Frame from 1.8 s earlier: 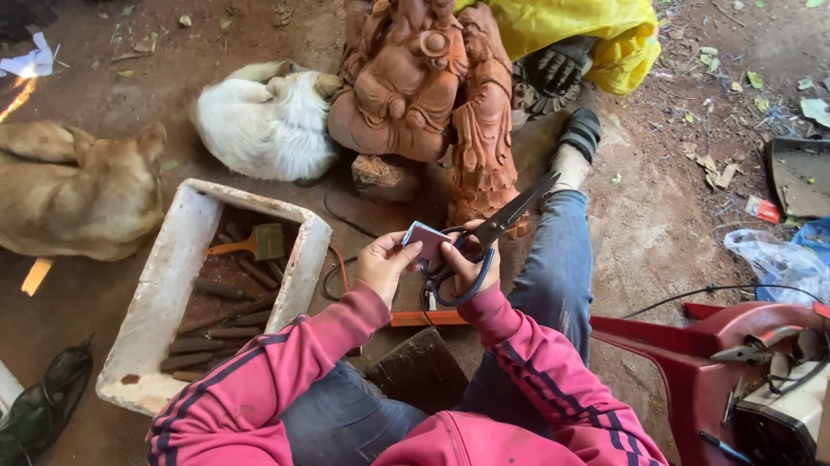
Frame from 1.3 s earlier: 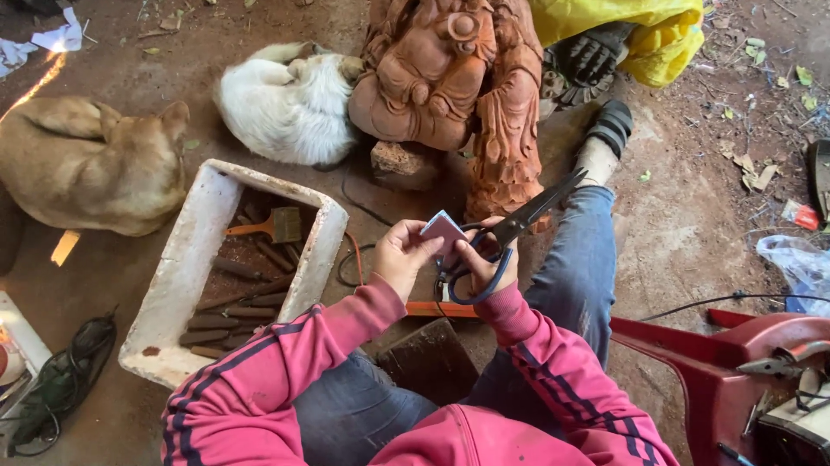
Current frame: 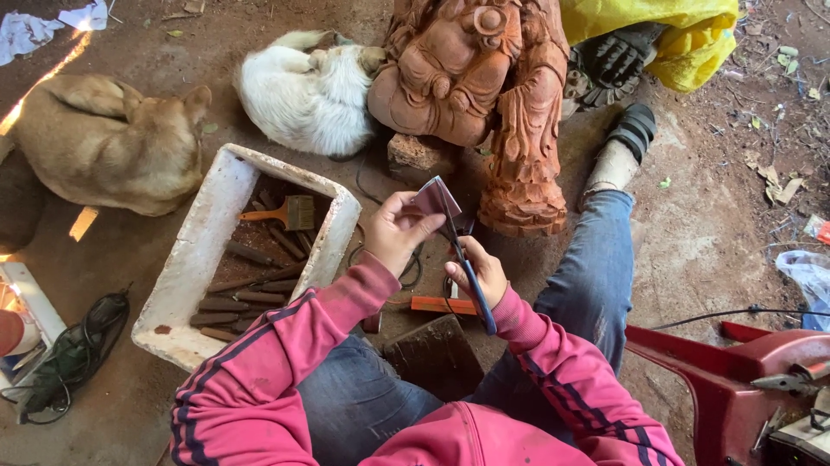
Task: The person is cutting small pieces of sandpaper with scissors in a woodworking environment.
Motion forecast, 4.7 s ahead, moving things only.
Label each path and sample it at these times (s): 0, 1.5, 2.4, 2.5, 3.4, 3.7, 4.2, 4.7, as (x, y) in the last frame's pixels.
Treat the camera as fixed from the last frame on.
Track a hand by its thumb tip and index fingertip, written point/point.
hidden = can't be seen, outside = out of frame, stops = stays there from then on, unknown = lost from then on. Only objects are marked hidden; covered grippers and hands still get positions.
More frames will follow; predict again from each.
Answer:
folded maroon sandpaper: (434, 202) (431, 198) (457, 202) (456, 202) (457, 214) (457, 215) (458, 216) (452, 209)
left hand: (445, 217)/(428, 200) (435, 207)/(426, 205) (441, 219)/(441, 221) (443, 220)/(442, 220) (446, 226)/(449, 237) (447, 228)/(452, 238) (445, 226)/(448, 234) (435, 222)/(433, 218)
right hand: (446, 264)/(447, 253) (444, 277)/(444, 252) (448, 270)/(447, 254) (448, 271)/(448, 255) (438, 272)/(433, 242) (448, 273)/(443, 249) (448, 276)/(450, 260) (448, 274)/(447, 254)

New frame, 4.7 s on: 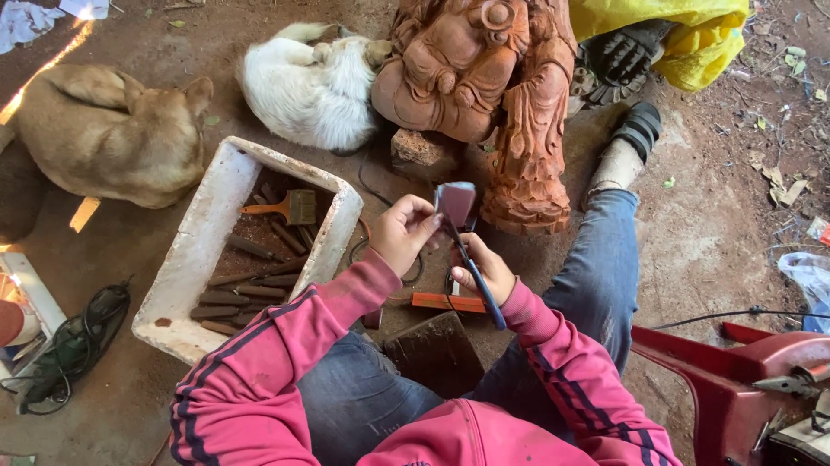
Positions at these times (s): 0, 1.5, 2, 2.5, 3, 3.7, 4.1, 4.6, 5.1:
large blue-handled scissors: (460, 247) (460, 245) (503, 220) (493, 215) (507, 215) (481, 226) (454, 238) stops
folded maroon sandpaper: (454, 205) (440, 207) (453, 219) (457, 225) (455, 239) (437, 199) (437, 198) (438, 203) (443, 208)
left hand: (437, 217)/(435, 214) (442, 226)/(438, 216) (450, 234)/(443, 228) (447, 238)/(444, 231) (437, 232)/(454, 232) (427, 204)/(424, 196) (427, 200)/(421, 198) (430, 203)/(423, 203) (434, 208)/(428, 208)
right hand: (449, 269)/(449, 249) (448, 263)/(449, 244) (474, 234)/(482, 216) (466, 235)/(472, 223) (468, 236)/(484, 215) (462, 243)/(467, 221) (442, 260)/(439, 236) (443, 264)/(442, 245) (444, 265)/(445, 255)

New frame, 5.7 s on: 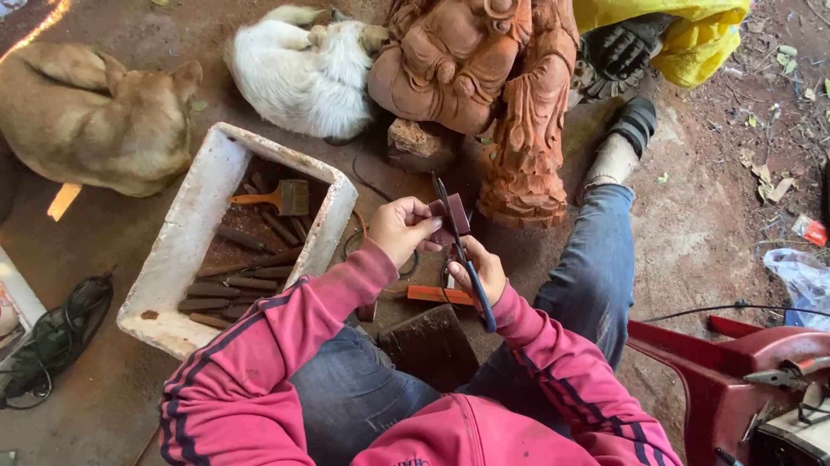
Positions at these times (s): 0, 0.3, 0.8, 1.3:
large blue-handled scissors: (459, 245) (462, 246) (507, 286) (664, 251)
folded maroon sandpaper: (449, 217) (452, 228) (393, 204) (460, 248)
left hand: (437, 220)/(431, 218) (440, 228)/(437, 225) (387, 204)/(383, 201) (454, 263)/(446, 248)
right hand: (448, 262)/(448, 255) (445, 267)/(450, 260) (496, 308)/(492, 270) (682, 275)/(640, 246)

